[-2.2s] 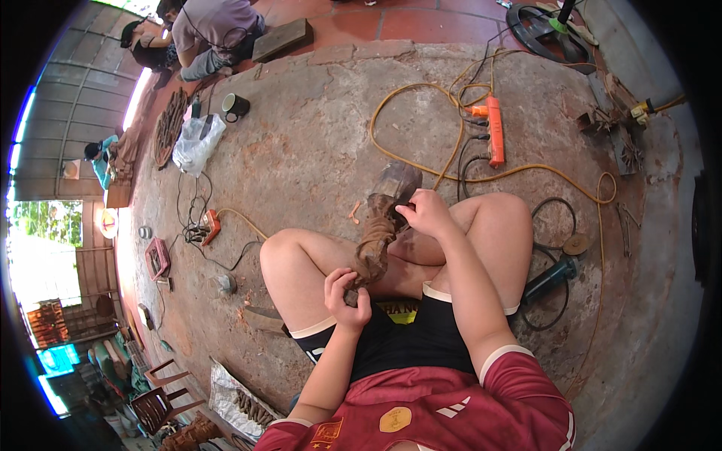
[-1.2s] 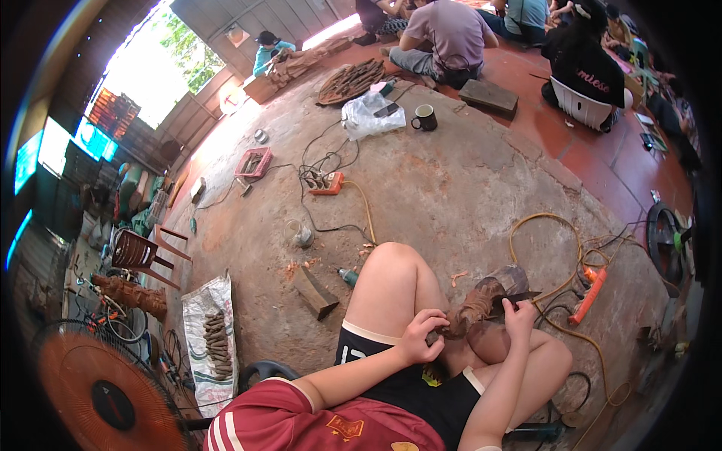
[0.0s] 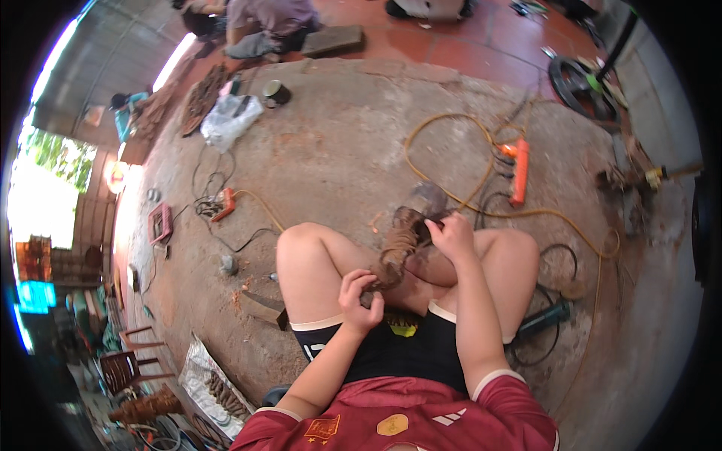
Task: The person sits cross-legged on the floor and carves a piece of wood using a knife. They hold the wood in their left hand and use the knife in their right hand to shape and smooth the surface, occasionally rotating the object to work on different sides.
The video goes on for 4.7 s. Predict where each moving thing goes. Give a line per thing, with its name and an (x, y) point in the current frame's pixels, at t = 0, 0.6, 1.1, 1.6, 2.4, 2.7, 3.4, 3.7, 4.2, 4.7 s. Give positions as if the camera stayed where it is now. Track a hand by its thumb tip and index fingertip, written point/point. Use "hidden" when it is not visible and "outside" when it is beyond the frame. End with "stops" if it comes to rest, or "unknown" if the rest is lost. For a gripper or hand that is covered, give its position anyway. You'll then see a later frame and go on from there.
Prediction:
flat steel carving knife: (440, 218) (440, 212) (430, 209) (417, 196) (424, 197) (429, 196) (448, 208) (446, 219) (457, 203) (439, 206)
right hand: (429, 221)/(440, 226) (422, 217)/(431, 225) (420, 217)/(428, 222) (416, 212)/(421, 213) (417, 213)/(424, 216) (420, 213)/(428, 216) (438, 216)/(445, 211) (463, 202)/(457, 191) (468, 191)/(458, 198) (434, 200)/(430, 210)

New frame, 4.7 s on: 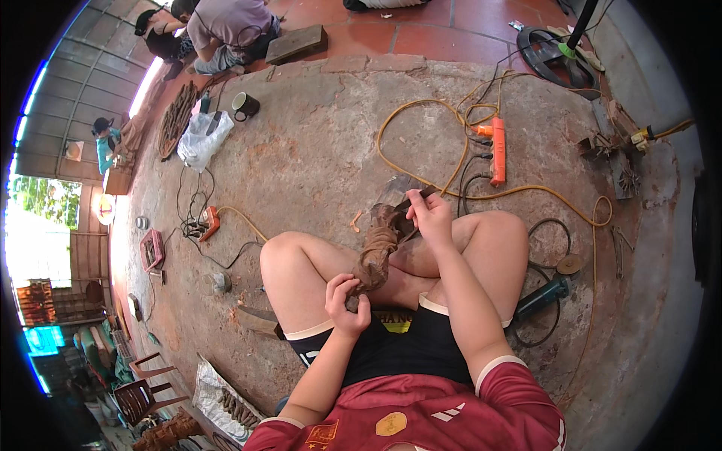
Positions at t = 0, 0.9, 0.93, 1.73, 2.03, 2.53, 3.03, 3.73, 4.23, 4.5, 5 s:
right hand: (411, 192)/(408, 203) (398, 210)/(404, 208) stops

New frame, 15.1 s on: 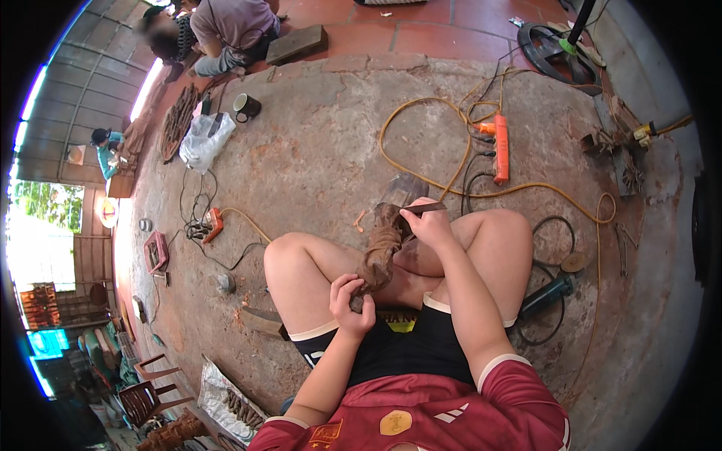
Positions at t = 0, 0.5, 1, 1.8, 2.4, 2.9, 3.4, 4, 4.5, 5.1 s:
flat steel carving knife: (422, 209) (422, 208) (430, 207) (411, 202) (427, 196) (421, 201) (420, 210) (417, 206) (404, 212) (407, 209)
right hand: (401, 212)/(410, 213) (401, 211)/(409, 213) (403, 210)/(415, 214) (389, 215)/(399, 216) (402, 206)/(412, 212) (401, 206)/(409, 210) (395, 229)/(403, 228) (400, 227)/(406, 225) (385, 231)/(394, 234) (387, 227)/(396, 232)

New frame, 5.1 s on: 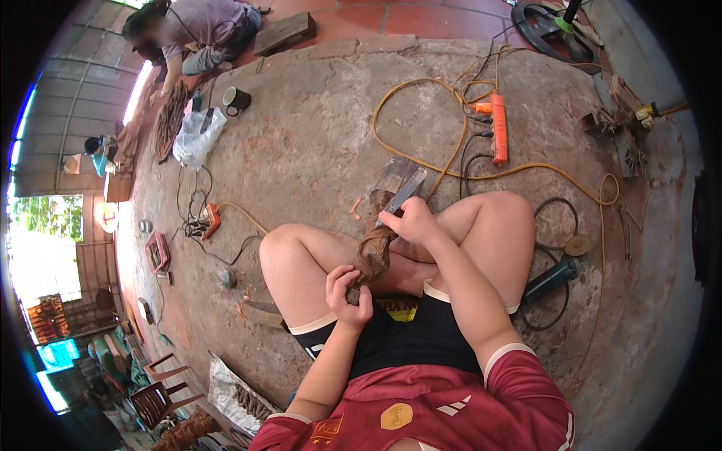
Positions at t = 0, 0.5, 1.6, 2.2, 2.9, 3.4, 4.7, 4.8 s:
flat steel carving knife: (403, 195) (415, 194) (414, 191) (418, 190) (404, 193) (416, 192) (422, 201) (423, 201)
right hand: (382, 214)/(392, 219) (393, 213)/(401, 218) (392, 210)/(398, 215) (394, 206)/(400, 214) (382, 212)/(391, 217) (396, 212)/(403, 214) (404, 220)/(412, 223) (405, 218)/(412, 222)

